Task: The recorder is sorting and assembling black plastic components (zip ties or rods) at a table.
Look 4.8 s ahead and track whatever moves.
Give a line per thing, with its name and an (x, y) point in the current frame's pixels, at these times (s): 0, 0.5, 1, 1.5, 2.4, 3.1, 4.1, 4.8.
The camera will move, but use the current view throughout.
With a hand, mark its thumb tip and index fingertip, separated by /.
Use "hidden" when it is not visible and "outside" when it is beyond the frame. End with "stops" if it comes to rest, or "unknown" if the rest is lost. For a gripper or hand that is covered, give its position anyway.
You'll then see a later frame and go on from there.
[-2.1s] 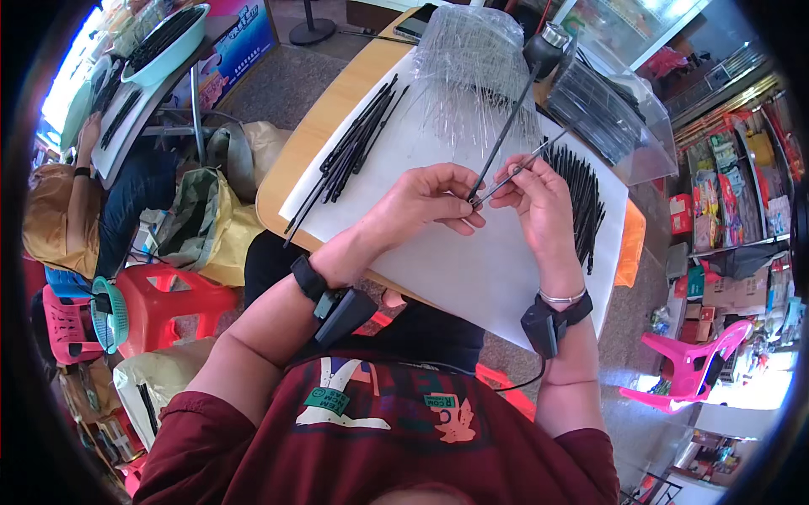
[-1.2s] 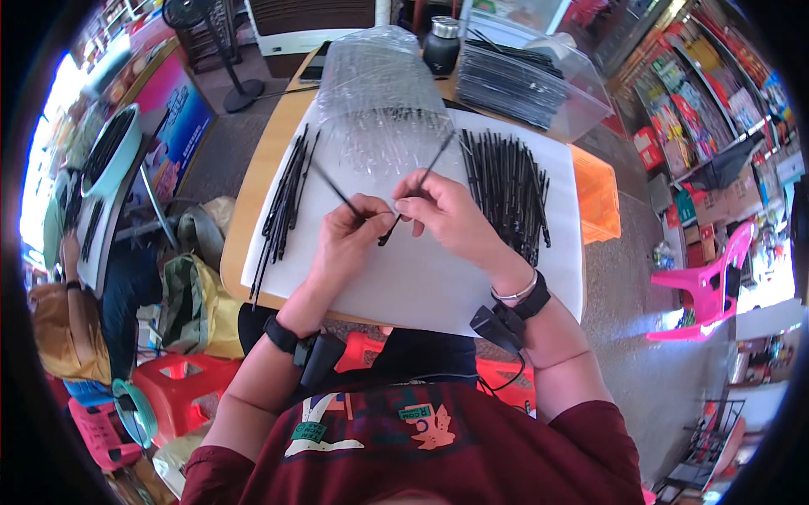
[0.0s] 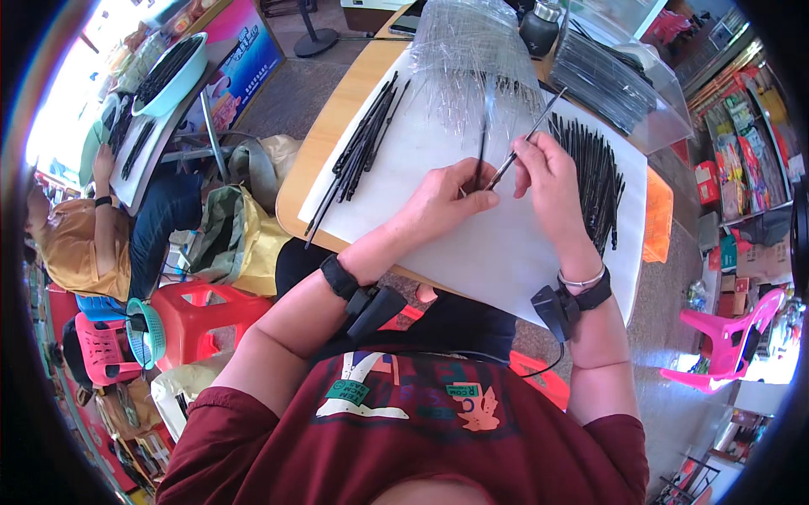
black hinged rib: (497, 170) (612, 173) hidden hidden hidden hidden hidden hidden
black hinged rib: hidden hidden hidden (381, 194) (474, 178) (464, 129) stops
thin silver wire: (528, 135) (614, 153) hidden hidden hidden hidden hidden hidden
left hand: (490, 198)/(489, 185) (410, 139)/(404, 124) (403, 182)/(390, 143) (381, 203)/(370, 180) (415, 220)/(421, 206) (454, 173)/(456, 169) (449, 172)/(453, 167) (448, 177)/(453, 171)
right hand: (511, 152)/(512, 157) (607, 157)/(613, 146) (514, 169)/(506, 156) (501, 182)/(496, 174) (478, 177)/(460, 182) (535, 146)/(530, 140) (576, 130)/(574, 119) (564, 133)/(574, 112)

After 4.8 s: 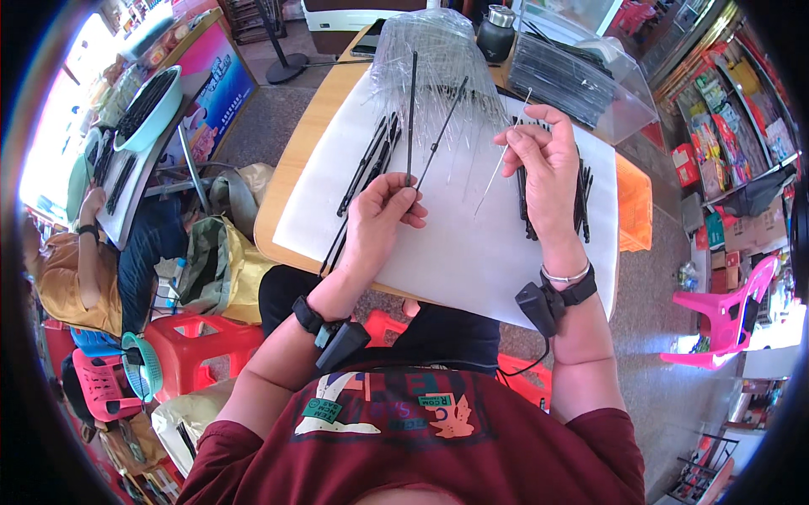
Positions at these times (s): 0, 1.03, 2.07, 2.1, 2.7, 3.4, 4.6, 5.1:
black hinged rib: (420, 139) (441, 171) (423, 166) (425, 169) (423, 195) (427, 195) hidden hidden
black hinged rib: hidden (349, 221) (349, 221) (349, 221) (349, 221) (349, 221) (396, 211) (401, 127)
thin silver wire: (503, 154) (468, 166) (452, 167) (453, 169) (478, 153) (463, 151) hidden hidden
left hand: (409, 190)/(414, 184) (429, 207)/(438, 186) (428, 202)/(427, 199) (431, 204)/(430, 201) (437, 207)/(440, 190) (437, 209)/(438, 189) (394, 213)/(396, 202) (426, 179)/(426, 176)
right hand: (515, 132)/(524, 111) (480, 149)/(471, 150) (465, 168)/(457, 157) (465, 169)/(458, 158) (459, 181)/(450, 171) (447, 171)/(454, 172) (434, 198)/(425, 182) (451, 169)/(451, 168)

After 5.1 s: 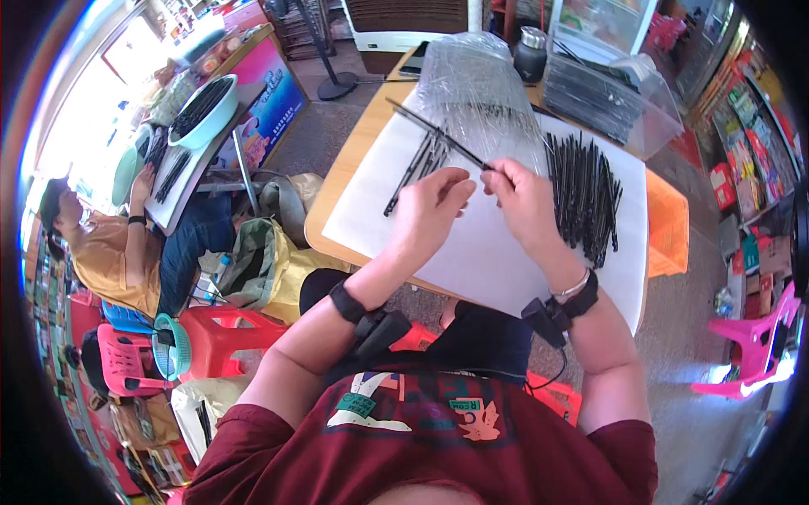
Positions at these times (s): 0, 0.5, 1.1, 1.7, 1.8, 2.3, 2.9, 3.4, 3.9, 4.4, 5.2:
black hinged rib: (442, 136) (443, 143) (456, 136) (455, 123) (462, 126) (481, 165) (485, 174) (488, 175) (468, 176) (459, 198) (474, 192)
thin silver wire: hidden hidden hidden (533, 168) (526, 161) (515, 166) (513, 176) (514, 181) (498, 181) (525, 171) (510, 158)
left hand: (465, 184)/(465, 183) (432, 175)/(439, 172) (454, 182)/(455, 166) (455, 190)/(453, 183) (460, 193)/(459, 185) (477, 208)/(479, 194) (476, 211)/(481, 194) (478, 214)/(482, 200) (467, 197)/(460, 200) (473, 199)/(475, 200) (480, 205)/(484, 192)
right hand: (488, 177)/(488, 177) (498, 186)/(494, 175) (505, 187)/(497, 182) (548, 150)/(549, 145) (531, 157)/(533, 153) (521, 158)/(515, 157) (504, 168)/(501, 168) (504, 169)/(500, 170) (499, 180)/(492, 170) (492, 188)/(489, 182) (493, 178)/(498, 183)

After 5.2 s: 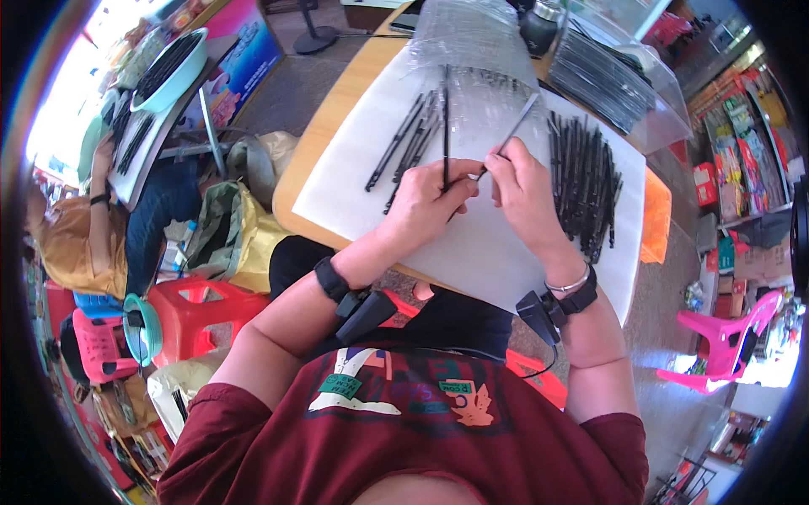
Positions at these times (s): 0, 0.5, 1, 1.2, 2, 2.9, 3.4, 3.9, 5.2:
black hinged rib: (465, 170) (562, 142) hidden hidden hidden hidden hidden hidden hidden
black hinged rib: hidden (408, 162) (407, 163) (416, 165) (467, 118) (487, 151) (493, 157) (454, 144) (469, 168)
thin silver wire: (509, 136) (574, 127) hidden hidden hidden hidden hidden hidden hidden
thin silver wire: hidden hidden hidden hidden (523, 123) (510, 161) (510, 171) (498, 148) (503, 127)
left hand: (472, 187)/(476, 171) (476, 196)/(479, 182) (387, 202)/(382, 182) (384, 212)/(383, 192) (450, 185)/(448, 178) (471, 193)/(471, 179) (473, 201)/(473, 187) (458, 170)/(453, 170) (475, 190)/(479, 173)
right hand: (489, 158)/(492, 163) (553, 141)/(566, 134) (504, 162)/(497, 160) (487, 175)/(484, 173) (507, 144)/(505, 141) (504, 148)/(496, 144) (504, 154)/(497, 153) (505, 156)/(497, 147) (493, 152)/(496, 157)

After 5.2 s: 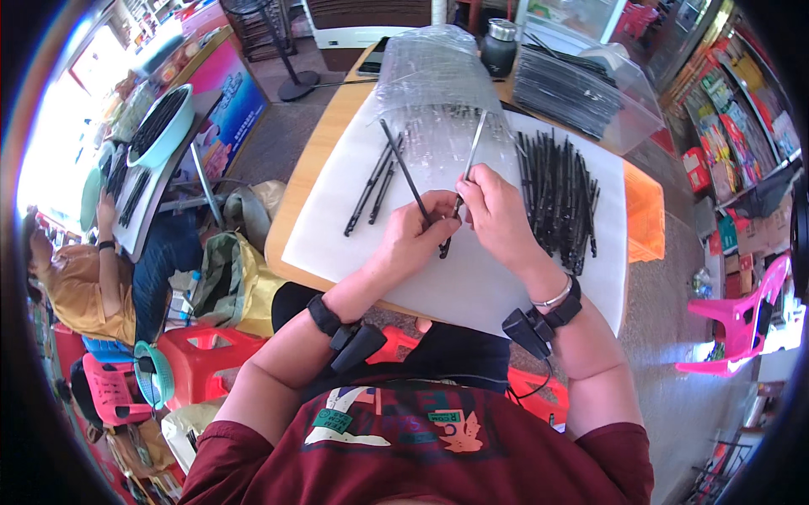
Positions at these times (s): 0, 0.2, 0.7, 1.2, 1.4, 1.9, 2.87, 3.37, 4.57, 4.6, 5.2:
black hinged rib: (442, 202) (461, 183) (565, 189) hidden hidden hidden hidden hidden hidden hidden hidden
black hinged rib: (370, 187) (370, 187) (372, 179) (331, 183) (321, 162) (371, 178) (394, 154) (372, 150) (418, 183) (419, 183) (429, 193)
thin silver wire: hidden hidden hidden hidden hidden hidden (472, 147) (409, 226) (450, 185) (450, 186) (450, 197)
left hand: (452, 222)/(454, 205) (455, 234)/(452, 219) (361, 202)/(353, 193) (306, 219)/(310, 210) (309, 207)/(321, 203) (380, 208)/(393, 202) (398, 207)/(408, 195) (385, 205)/(391, 187) (409, 226)/(417, 204) (409, 226)/(417, 204) (413, 232)/(423, 209)
right hand: (463, 183)/(468, 188) (464, 183)/(472, 168) (560, 167)/(571, 161) (455, 199)/(457, 192) (437, 191)/(453, 183) (441, 182)/(446, 172) (476, 158)/(476, 152) (413, 254)/(409, 245) (451, 172)/(442, 172) (451, 172)/(442, 172) (443, 177)/(438, 181)

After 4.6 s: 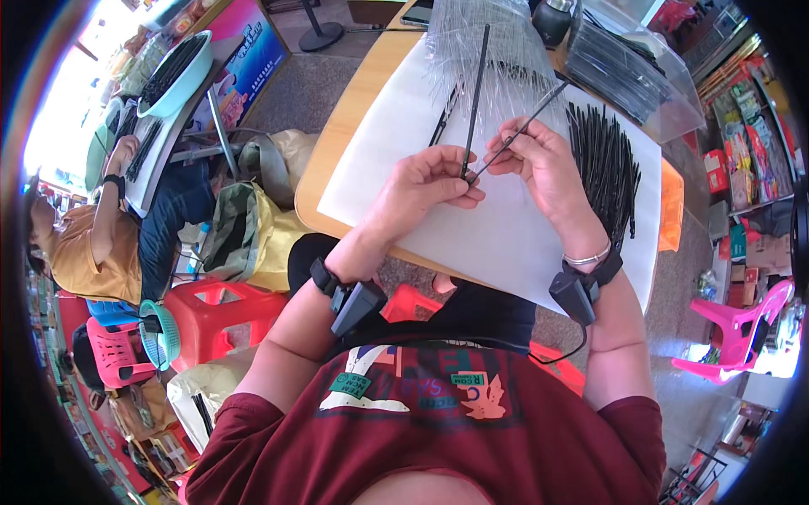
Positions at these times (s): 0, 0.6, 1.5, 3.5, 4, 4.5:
black hinged rib: (480, 139) (489, 150) (446, 164) (463, 135) hidden hidden
black hinged rib: (444, 119) (444, 119) (444, 119) (444, 119) (439, 132) (411, 149)
thin silver wire: (508, 146) (506, 158) (468, 145) (470, 107) hidden hidden
left hand: (461, 183)/(470, 160) (465, 190)/(476, 166) (446, 163)/(444, 159) (471, 201)/(472, 181) (413, 169)/(405, 152) (368, 191)/(360, 184)
right hand: (510, 132)/(501, 131) (501, 137)/(494, 139) (494, 156)/(482, 132) (477, 154)/(483, 130) (586, 131)/(593, 125) (489, 160)/(484, 155)

